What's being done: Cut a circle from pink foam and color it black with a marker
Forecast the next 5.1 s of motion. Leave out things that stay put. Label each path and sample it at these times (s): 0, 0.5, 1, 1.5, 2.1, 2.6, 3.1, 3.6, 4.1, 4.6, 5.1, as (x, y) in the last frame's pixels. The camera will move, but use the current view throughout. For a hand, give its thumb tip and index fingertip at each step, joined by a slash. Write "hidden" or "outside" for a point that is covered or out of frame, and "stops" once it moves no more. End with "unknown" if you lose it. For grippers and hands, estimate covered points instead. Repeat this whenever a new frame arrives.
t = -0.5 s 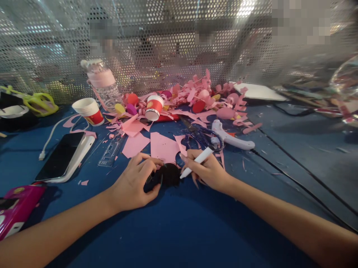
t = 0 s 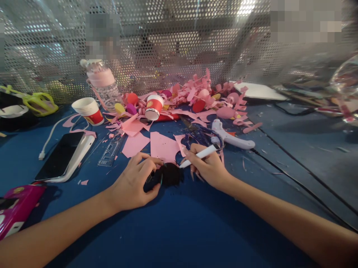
white marker: (199, 156) (198, 157) (199, 160) (197, 157) (199, 156) (203, 151) (190, 157) (183, 162) (175, 172) (174, 201) (176, 206)
black foam circle: (170, 174) (170, 174) (170, 174) (170, 174) (169, 174) (170, 169) (170, 169) (169, 166) stops
black marker cap: (150, 182) (150, 182) (150, 182) (150, 182) (147, 180) (146, 172) (146, 177) (146, 171) (146, 178) (141, 202) (145, 208)
left hand: (155, 181)/(155, 177) (155, 180)/(155, 177) (155, 181)/(155, 177) (155, 180)/(155, 178) (148, 179)/(153, 178) (145, 175)/(150, 175) (144, 178)/(149, 178) (150, 175)/(150, 169) (153, 189)/(155, 170) (153, 214)/(154, 185) (161, 228)/(163, 191)
right hand: (183, 150)/(194, 162) (183, 152)/(195, 163) (181, 154)/(195, 166) (181, 152)/(192, 163) (183, 151)/(191, 162) (192, 143)/(194, 153) (179, 154)/(182, 161) (187, 155)/(174, 158) (173, 170)/(168, 165) (176, 199)/(178, 201) (183, 203)/(181, 205)

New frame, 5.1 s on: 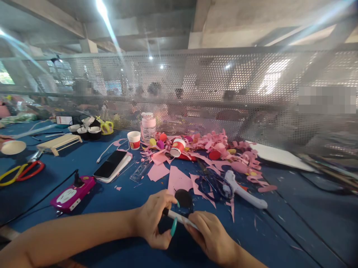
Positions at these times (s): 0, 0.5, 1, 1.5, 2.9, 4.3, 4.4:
white marker: (185, 221) (187, 230) (190, 190) (208, 177) (210, 172) (197, 180) (197, 180)
black foam circle: (183, 198) (183, 198) (183, 198) (180, 196) (179, 168) stops
black marker cap: (166, 212) (173, 194) (177, 181) (200, 164) (204, 159) hidden hidden
left hand: (172, 233)/(179, 203) (175, 248)/(183, 219) (184, 209)/(181, 175) (183, 207)/(186, 174) (181, 171)/(183, 156) (175, 163)/(182, 152) (174, 160)/(181, 151)
right hand: (190, 221)/(187, 227) (193, 233)/(189, 235) (200, 196)/(198, 200) (215, 184)/(210, 191) (215, 179)/(210, 185) (200, 183)/(196, 175) (200, 184)/(196, 177)

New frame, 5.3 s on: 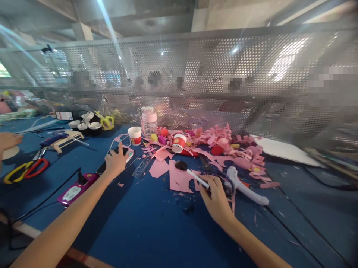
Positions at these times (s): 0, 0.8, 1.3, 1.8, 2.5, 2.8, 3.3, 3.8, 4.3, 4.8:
white marker: (199, 179) (198, 180) (198, 179) (197, 179) (197, 179) (197, 179) (193, 179) (192, 176) stops
red and white paper cup: (179, 143) (179, 143) (179, 139) (175, 131) (168, 129) (172, 138) (176, 139) stops
small pink foam piece: (162, 154) (162, 154) (162, 154) (162, 154) (162, 154) (162, 154) (162, 154) (156, 136) (197, 170) (164, 164)
left hand: (128, 154)/(120, 143) (180, 154)/(174, 136) (178, 148)/(182, 137) (171, 135)/(174, 119) (163, 135)/(166, 121) (163, 150)/(163, 133) (161, 145)/(161, 142) (160, 134)/(162, 135) (200, 177)/(213, 180) (174, 168)/(171, 158)
right hand: (202, 185)/(197, 177) (204, 187)/(198, 177) (200, 187)/(196, 177) (201, 187)/(196, 177) (200, 187)/(197, 178) (203, 188)/(197, 177) (200, 185)/(196, 183) (190, 181)/(198, 173) (186, 192)/(190, 175) (185, 197)/(180, 177)

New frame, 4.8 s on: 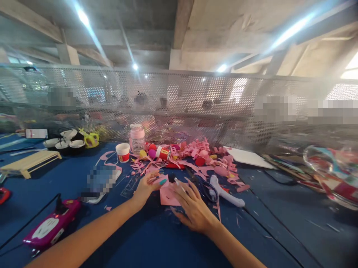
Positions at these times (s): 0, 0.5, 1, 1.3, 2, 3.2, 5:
small pink foam piece: (155, 178) (156, 175) (156, 172) (158, 173) (161, 174) (160, 175) (164, 161)
blue-handled scissors: (201, 187) (201, 187) (201, 187) (201, 187) (201, 187) (191, 181) (188, 188)
left hand: (164, 181)/(160, 171) (162, 178)/(156, 162) (161, 171)/(157, 164) (162, 172)/(160, 168) (164, 173)/(162, 167) (163, 175)/(162, 169) (168, 166)/(165, 152)
right hand: (177, 209)/(171, 189) (205, 186)/(208, 181) (204, 185)/(208, 179) (205, 190)/(206, 182) (206, 182)/(205, 177) (197, 195)/(198, 188) (178, 197)/(172, 196)

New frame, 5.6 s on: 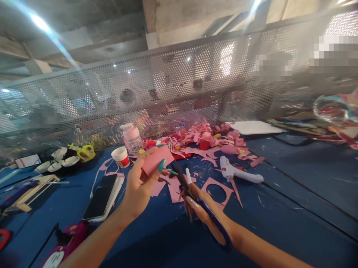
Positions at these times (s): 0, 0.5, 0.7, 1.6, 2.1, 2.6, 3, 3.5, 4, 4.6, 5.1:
small pink foam piece: (158, 160) (166, 162) (166, 163) (169, 166) stops
left hand: (162, 166)/(157, 149) (167, 173)/(166, 152) (167, 173)/(165, 152) (170, 176)/(168, 153) stops
right hand: (186, 198)/(186, 203) (187, 190)/(184, 195) (187, 192)/(185, 198) (190, 195)/(184, 194) (186, 194)/(184, 196) (186, 193)/(186, 196) (185, 193)/(187, 198) (186, 191)/(189, 198) (187, 191)/(187, 197) (189, 191)/(190, 198) (189, 189)/(191, 199)

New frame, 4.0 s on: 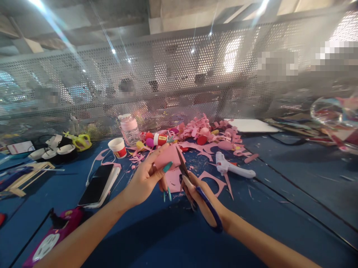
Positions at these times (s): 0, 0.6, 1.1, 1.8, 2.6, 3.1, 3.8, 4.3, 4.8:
right hand: (183, 181)/(182, 187) (185, 182)/(185, 189) (186, 180)/(186, 190) (185, 180)/(189, 190) (185, 181)/(186, 188) (184, 183)/(184, 190) (186, 179)/(186, 189) (185, 181)/(186, 188) (185, 181)/(183, 186)

